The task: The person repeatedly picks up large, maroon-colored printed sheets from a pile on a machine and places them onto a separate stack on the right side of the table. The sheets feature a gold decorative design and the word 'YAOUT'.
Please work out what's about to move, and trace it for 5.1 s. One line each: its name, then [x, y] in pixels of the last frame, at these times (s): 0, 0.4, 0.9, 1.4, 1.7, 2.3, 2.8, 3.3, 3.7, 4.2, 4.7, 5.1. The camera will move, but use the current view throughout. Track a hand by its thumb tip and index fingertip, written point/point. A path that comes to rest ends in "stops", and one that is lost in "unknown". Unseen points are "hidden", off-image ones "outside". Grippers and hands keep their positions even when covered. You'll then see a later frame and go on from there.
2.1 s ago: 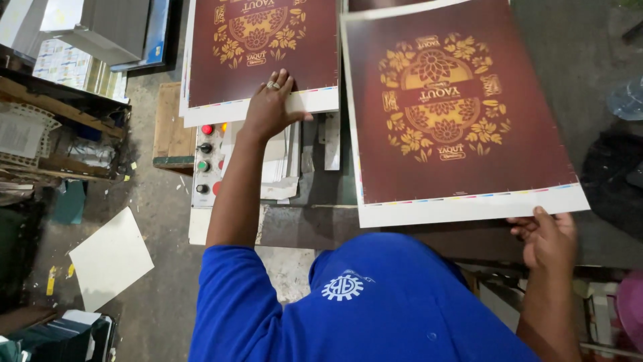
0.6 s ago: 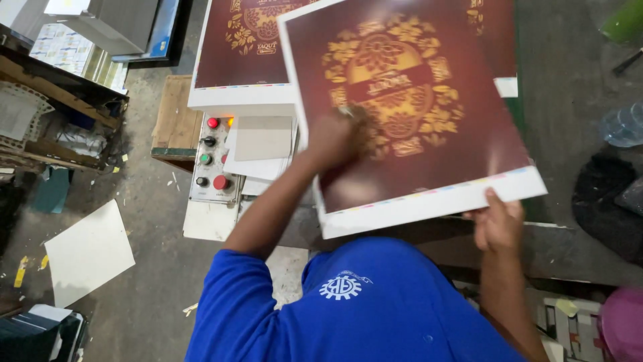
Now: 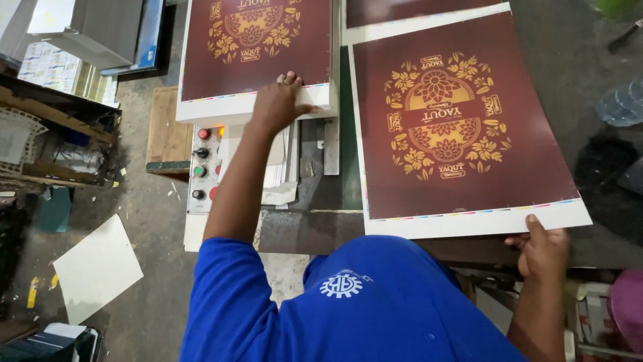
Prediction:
maroon sheet with gold design: [442, 116] [434, 96] [429, 49] [429, 49] [429, 49] [429, 49] [429, 49] [429, 49] [429, 49] hidden hidden hidden
maroon sheet with gold design: [254, 14] [256, 6] [301, 54] [349, 85] [418, 85] [438, 101] [435, 53] outside outside outside hidden hidden
maroon sheet with gold design: hidden hidden [202, 44] [202, 44] [202, 44] outside outside [352, 50] [413, 72] [460, 106] [441, 96] [428, 47]
maroon sheet with gold design: hidden hidden hidden hidden hidden hidden hidden outside outside [267, 6] [269, 6] [260, 6]
left hand: [316, 109]/[297, 77] [302, 78]/[294, 85] [360, 152]/[352, 145] [410, 183]/[403, 168] [316, 92]/[309, 76] [290, 86]/[284, 83] [295, 99]/[286, 96] [413, 177]/[405, 159] [318, 98]/[305, 81] [279, 98]/[274, 102] [298, 117]/[288, 106] [289, 109]/[286, 106]
right hand: [531, 215]/[532, 209] [498, 189]/[498, 186] [456, 188]/[450, 182] [442, 194]/[437, 186] [496, 205]/[496, 193] [503, 218]/[504, 209] [487, 163]/[486, 154] [427, 172]/[418, 157] [503, 184]/[501, 179] [533, 214]/[538, 205] [505, 206]/[505, 200] [486, 131]/[485, 127]

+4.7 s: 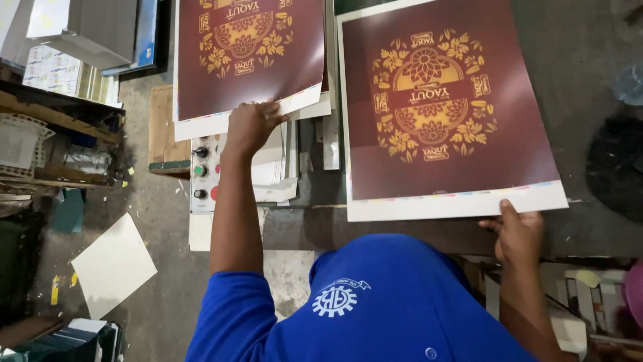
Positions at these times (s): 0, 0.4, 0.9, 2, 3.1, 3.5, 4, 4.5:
maroon sheet with gold design: [432, 96] [418, 43] outside outside hidden hidden hidden hidden
maroon sheet with gold design: [244, 15] [236, 16] [234, 8] [442, 103] outside hidden hidden hidden
maroon sheet with gold design: hidden hidden hidden [239, 32] [343, 63] [417, 79] [434, 100] [422, 53]
maroon sheet with gold design: hidden hidden hidden hidden outside outside [224, 19] [256, 58]
left hand: [288, 121]/[278, 110] [278, 114]/[275, 111] [285, 107]/[283, 92] [256, 125]/[258, 108] [396, 185]/[391, 153] [298, 113]/[271, 76] [252, 85]/[253, 85] [309, 142]/[306, 134]
right hand: [503, 201]/[504, 195] [482, 125]/[481, 120] [435, 140]/[434, 129] [520, 205]/[519, 201] [426, 164]/[419, 159] [502, 184]/[503, 177] [498, 207]/[501, 201] [463, 146]/[462, 140]

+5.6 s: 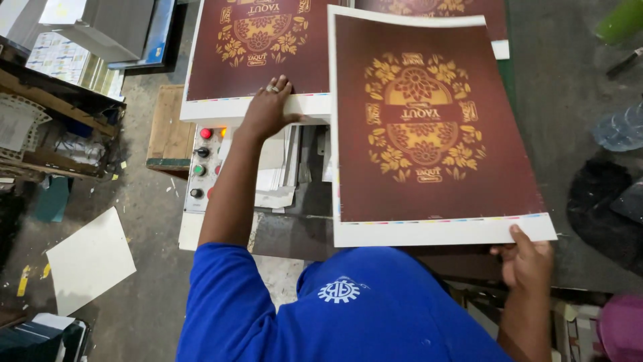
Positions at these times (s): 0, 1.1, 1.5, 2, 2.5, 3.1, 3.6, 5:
maroon sheet with gold design: [424, 116] [435, 45] [435, 45] [435, 45] hidden hidden hidden hidden
maroon sheet with gold design: [261, 15] [300, 65] [345, 85] [431, 116] [439, 123] [431, 68] [431, 68] hidden
maroon sheet with gold design: hidden [213, 42] [213, 42] [213, 42] [261, 34] [297, 71] [364, 95] [429, 85]
maroon sheet with gold design: hidden hidden hidden hidden hidden [206, 52] [206, 52] [286, 51]
left hand: [305, 118]/[289, 81] [359, 171]/[352, 157] [395, 179]/[397, 162] [313, 121]/[299, 82] [289, 89]/[290, 92] [367, 168]/[363, 153] [380, 152]/[378, 142] [329, 136]/[328, 130]
right hand: [513, 227]/[515, 219] [469, 184]/[471, 175] [443, 191]/[439, 185] [528, 229]/[532, 222] [515, 233]/[518, 225] [471, 198]/[475, 187] [468, 200]/[465, 196] [497, 186]/[499, 180]

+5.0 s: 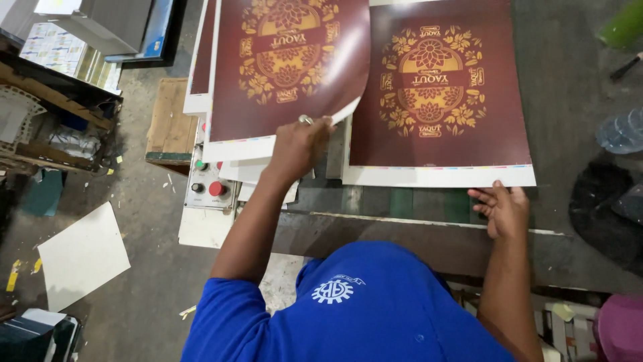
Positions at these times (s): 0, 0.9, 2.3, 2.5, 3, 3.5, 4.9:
maroon sheet with gold design: [430, 80] [471, 18] hidden hidden hidden hidden hidden
maroon sheet with gold design: [289, 42] [381, 90] [432, 58] [432, 58] [432, 58] hidden hidden
maroon sheet with gold design: [202, 50] [202, 50] [274, 21] [334, 58] [398, 84] [445, 121] [426, 25]
maroon sheet with gold design: hidden hidden hidden [274, 2] [274, 2] [274, 2] [307, 66]
left hand: [330, 128]/[329, 122] [338, 120]/[339, 116] [294, 109]/[289, 113] [362, 165]/[366, 152] [361, 141]/[359, 129] [307, 118]/[290, 87] [367, 161]/[362, 153]
right hand: [496, 183]/[498, 177] [478, 197]/[479, 188] [481, 194]/[487, 185] [433, 196]/[430, 183] [456, 194]/[455, 191] [515, 226]/[517, 221] [413, 179]/[406, 170]

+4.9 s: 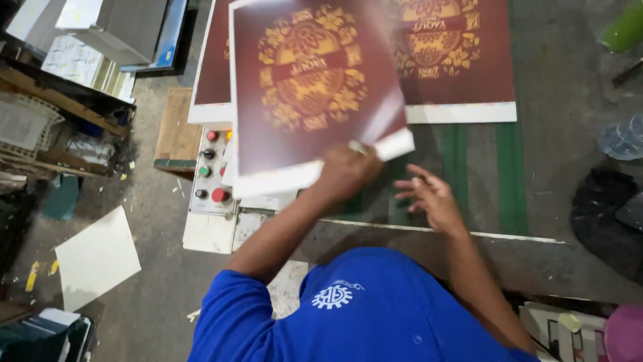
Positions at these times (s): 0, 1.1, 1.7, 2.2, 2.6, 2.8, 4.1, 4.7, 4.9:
maroon sheet with gold design: [311, 68] [437, 116] [426, 84] [426, 21] outside outside hidden hidden hidden
maroon sheet with gold design: [214, 55] [214, 55] [269, 23] [267, 9] outside outside [416, 24] outside outside
maroon sheet with gold design: hidden hidden hidden hidden hidden hidden [259, 5] [261, 5] [321, 43]
left hand: [372, 163]/[368, 155] [314, 120]/[299, 99] [306, 112]/[295, 114] [305, 115]/[304, 109] [288, 94]/[288, 93] [308, 95]/[310, 80] [301, 117]/[294, 102] [308, 113]/[305, 97] [391, 173]/[379, 145]
right hand: [420, 181]/[413, 171] [525, 224]/[529, 215] [487, 177]/[485, 175] [482, 109]/[477, 108] [478, 66]/[472, 68] [437, 91]/[432, 86] [499, 110]/[498, 106] [438, 143]/[436, 133] [408, 168]/[395, 165]

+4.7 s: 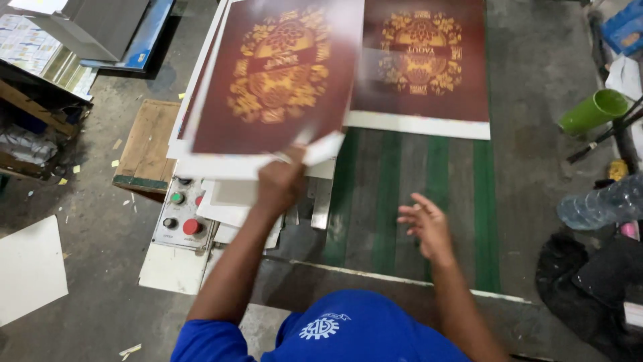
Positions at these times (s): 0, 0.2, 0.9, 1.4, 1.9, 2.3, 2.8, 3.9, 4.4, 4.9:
maroon sheet with gold design: [279, 65] [332, 110] [441, 171] [441, 135] [420, 75] [421, 31] [441, 10] hidden hidden hidden
maroon sheet with gold design: hidden [235, 67] [274, 74] [272, 87] [276, 66] [289, 42] [356, 63] [428, 58] stops
maroon sheet with gold design: hidden hidden hidden hidden hidden hidden [257, 71] [260, 84] [337, 111] [425, 163]
left hand: [302, 164]/[302, 149] [376, 234]/[368, 205] [302, 184]/[289, 155] [294, 180]/[292, 170] [295, 185]/[295, 162] [291, 173]/[296, 156] [384, 195]/[383, 172] [284, 189]/[289, 176] [368, 222]/[363, 189] [305, 175]/[291, 143]
right hand: [416, 204]/[414, 193] [389, 226]/[376, 220] [496, 271]/[501, 264] [494, 226]/[496, 220] [466, 151]/[464, 150] [469, 104]/[465, 107] [400, 189]/[396, 185] [461, 155]/[454, 155] [414, 220]/[413, 212] [500, 277]/[502, 269]

